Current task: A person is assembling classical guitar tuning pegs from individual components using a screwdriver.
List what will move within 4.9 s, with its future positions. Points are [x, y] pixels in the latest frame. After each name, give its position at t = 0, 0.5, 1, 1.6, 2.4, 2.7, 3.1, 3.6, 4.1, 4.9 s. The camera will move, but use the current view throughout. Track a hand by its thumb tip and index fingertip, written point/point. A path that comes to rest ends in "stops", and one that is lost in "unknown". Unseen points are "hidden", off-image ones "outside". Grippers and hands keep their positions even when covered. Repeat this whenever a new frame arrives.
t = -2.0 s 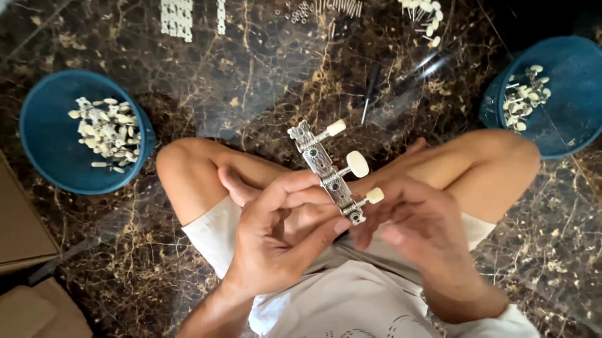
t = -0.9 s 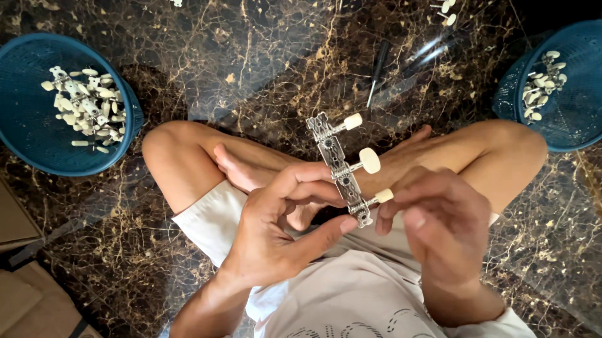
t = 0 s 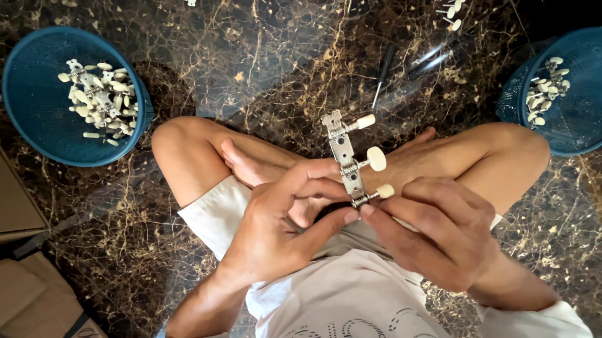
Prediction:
three-peg guitar tuner assembly with cream knobs: [347, 163] [343, 167] [339, 168] [334, 170] [336, 169] [335, 166] [335, 168] [339, 171] [341, 174] [344, 173]
left hand: [355, 214]/[341, 167] [344, 217]/[339, 175] [342, 197]/[334, 179] [340, 195]/[324, 183] [341, 192]/[326, 181] [339, 189]/[326, 178] [340, 189]/[325, 176] [343, 197]/[326, 180] [347, 199]/[330, 183] [349, 202]/[333, 181]
right hand: [369, 211]/[369, 207] [372, 223]/[360, 212] [361, 218]/[358, 208] [374, 237]/[361, 225] [359, 215]/[354, 214] [361, 216]/[350, 211] [381, 220]/[388, 214] [364, 223]/[359, 201] [365, 219]/[373, 221] [367, 220]/[371, 219]

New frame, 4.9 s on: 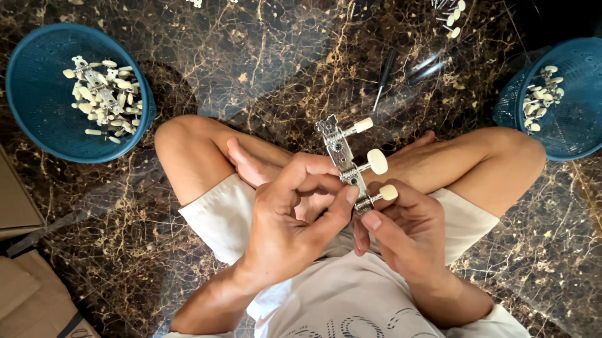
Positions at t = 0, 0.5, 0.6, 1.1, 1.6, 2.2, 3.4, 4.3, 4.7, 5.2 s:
three-peg guitar tuner assembly with cream knobs: [347, 169] [349, 171] [349, 171] [347, 171] [348, 171] [353, 175] [350, 168] [344, 164] [343, 162] [325, 158]
small round metal gear: [365, 208] [366, 211] [366, 211] [365, 211] [366, 212] [370, 212] [369, 214] [366, 202] [365, 198] [416, 195]
left hand: [352, 197]/[337, 176] [352, 197]/[339, 178] [352, 198]/[340, 178] [351, 198]/[337, 178] [352, 198]/[337, 180] [359, 203]/[345, 185] [354, 192]/[340, 175] [351, 188]/[335, 173] [349, 189]/[332, 174] [334, 181]/[313, 166]
right hand: [368, 216]/[372, 215] [371, 216]/[381, 225] [368, 216]/[370, 213] [371, 220]/[372, 217] [376, 226]/[378, 218] [374, 219]/[369, 205] [376, 227]/[379, 223] [360, 207]/[385, 199] [365, 200]/[378, 194] [423, 197]/[405, 200]

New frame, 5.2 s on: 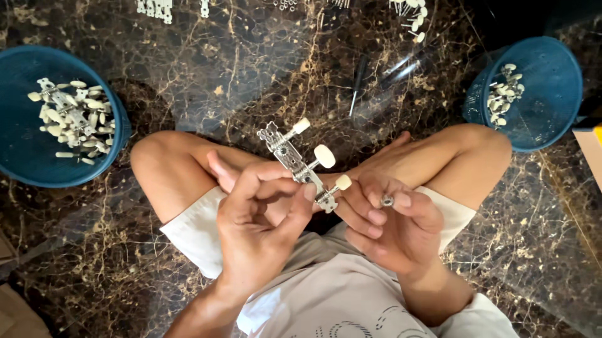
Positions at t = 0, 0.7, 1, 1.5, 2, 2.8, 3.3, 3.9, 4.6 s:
small round metal gear: [387, 200] [383, 201] [380, 200] [377, 200] [374, 200] [349, 216] [332, 207] stops
left hand: [309, 191]/[288, 178] [312, 193]/[293, 182] [314, 194]/[294, 183] stops
right hand: [393, 201]/[377, 205] [389, 202]/[374, 205] [386, 201]/[372, 205] [384, 200]/[369, 202] [382, 203]/[364, 203] [349, 222]/[360, 211] [333, 217]/[344, 204] [331, 212]/[342, 206] [335, 208]/[345, 203]

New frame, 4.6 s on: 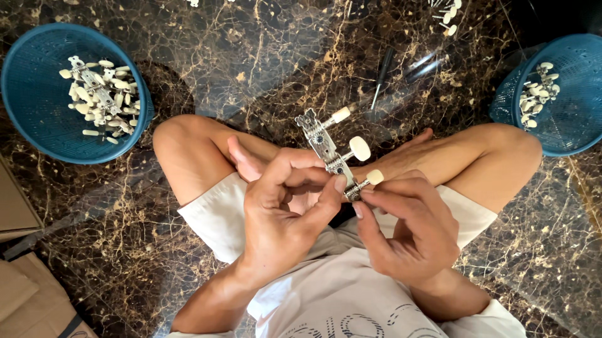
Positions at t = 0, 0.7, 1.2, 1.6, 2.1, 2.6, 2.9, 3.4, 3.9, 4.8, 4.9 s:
three-peg guitar tuner assembly with cream knobs: [332, 158] [334, 158] [267, 156] [250, 158] [303, 156] [334, 155] [315, 151] [283, 153] [295, 153] [301, 157] [296, 160]
small round metal gear: [355, 195] [356, 194] [295, 190] [280, 191] [329, 195] [355, 194] [337, 189] [311, 189] [319, 190] [326, 194] [322, 196]
left hand: [341, 184]/[322, 171] [344, 181]/[326, 168] [279, 176]/[259, 169] [264, 179]/[245, 169] [315, 180]/[293, 164] [343, 177]/[325, 166] [327, 175]/[309, 161] [296, 173]/[277, 166] [306, 175]/[285, 164] [308, 180]/[289, 164] [304, 182]/[287, 171]
right hand: [357, 199]/[367, 194] [372, 200]/[374, 193] [343, 97]/[340, 89] [329, 95]/[326, 84] [346, 101]/[351, 94] [378, 208]/[377, 197] [429, 137]/[420, 154] [382, 127]/[373, 127] [393, 146]/[392, 138] [445, 35]/[447, 30] [446, 19]/[448, 16]

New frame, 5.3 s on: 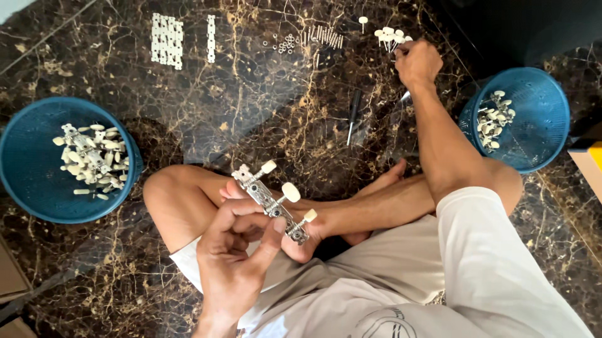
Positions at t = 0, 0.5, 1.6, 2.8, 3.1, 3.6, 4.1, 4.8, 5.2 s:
three-peg guitar tuner assembly with cream knobs: [271, 204] [283, 201] [299, 211] [295, 208] [306, 199] [330, 214] [332, 224] [322, 223] [319, 215]
black-handled screwdriver: [353, 116] [353, 116] [353, 116] [353, 116] [351, 114] [490, 146] outside hidden outside
small round metal gear: [298, 235] [308, 233] [318, 248] [315, 246] [327, 237] [344, 260] [346, 273] [336, 269] [332, 260]
left hand: [282, 223]/[265, 214] [294, 220]/[276, 209] [309, 231]/[292, 220] [303, 227]/[285, 216] [313, 217]/[295, 205] [335, 231]/[316, 223] [341, 248]/[321, 234] [332, 247]/[312, 234] [327, 236]/[311, 227]
right hand: [398, 51]/[399, 48] [380, 53]/[381, 58] [332, 251]/[327, 246] [385, 110]/[382, 106] [344, 115]/[357, 108] [491, 114]/[541, 88] [456, 324]/[409, 266] outside/[383, 282] outside

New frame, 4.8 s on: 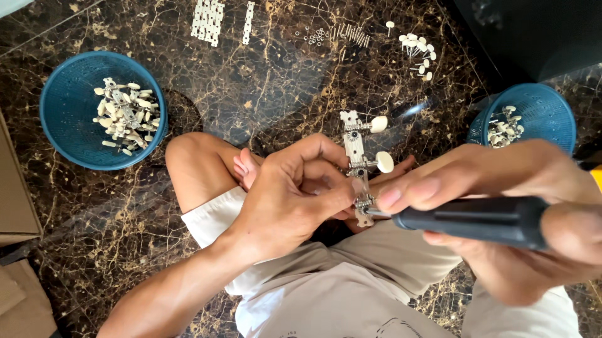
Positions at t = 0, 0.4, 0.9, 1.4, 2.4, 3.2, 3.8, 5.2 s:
three-peg guitar tuner assembly with cream knobs: [357, 167] [355, 161] [356, 159] [347, 144] [305, 130] [295, 136] [297, 133] [297, 130]
black-handled screwdriver: [451, 220] [440, 221] [441, 219] [429, 202] [380, 180] [365, 182] [363, 182] [355, 182]
small round metal gear: [365, 209] [361, 202] [362, 199] [355, 187] hidden hidden hidden hidden
left hand: [364, 188]/[346, 178] [360, 179]/[345, 173] [361, 173]/[342, 169] [353, 164]/[340, 159] [306, 152]/[297, 150] [301, 152]/[289, 156] [301, 152]/[289, 152] [298, 150]/[290, 148]
right hand: [553, 214]/[421, 191] [465, 248]/[531, 251] [451, 258]/[499, 242] [435, 215]/[495, 216] [351, 202]/[379, 166] [353, 193]/[370, 176] [350, 191]/[367, 172] [341, 189]/[361, 174]

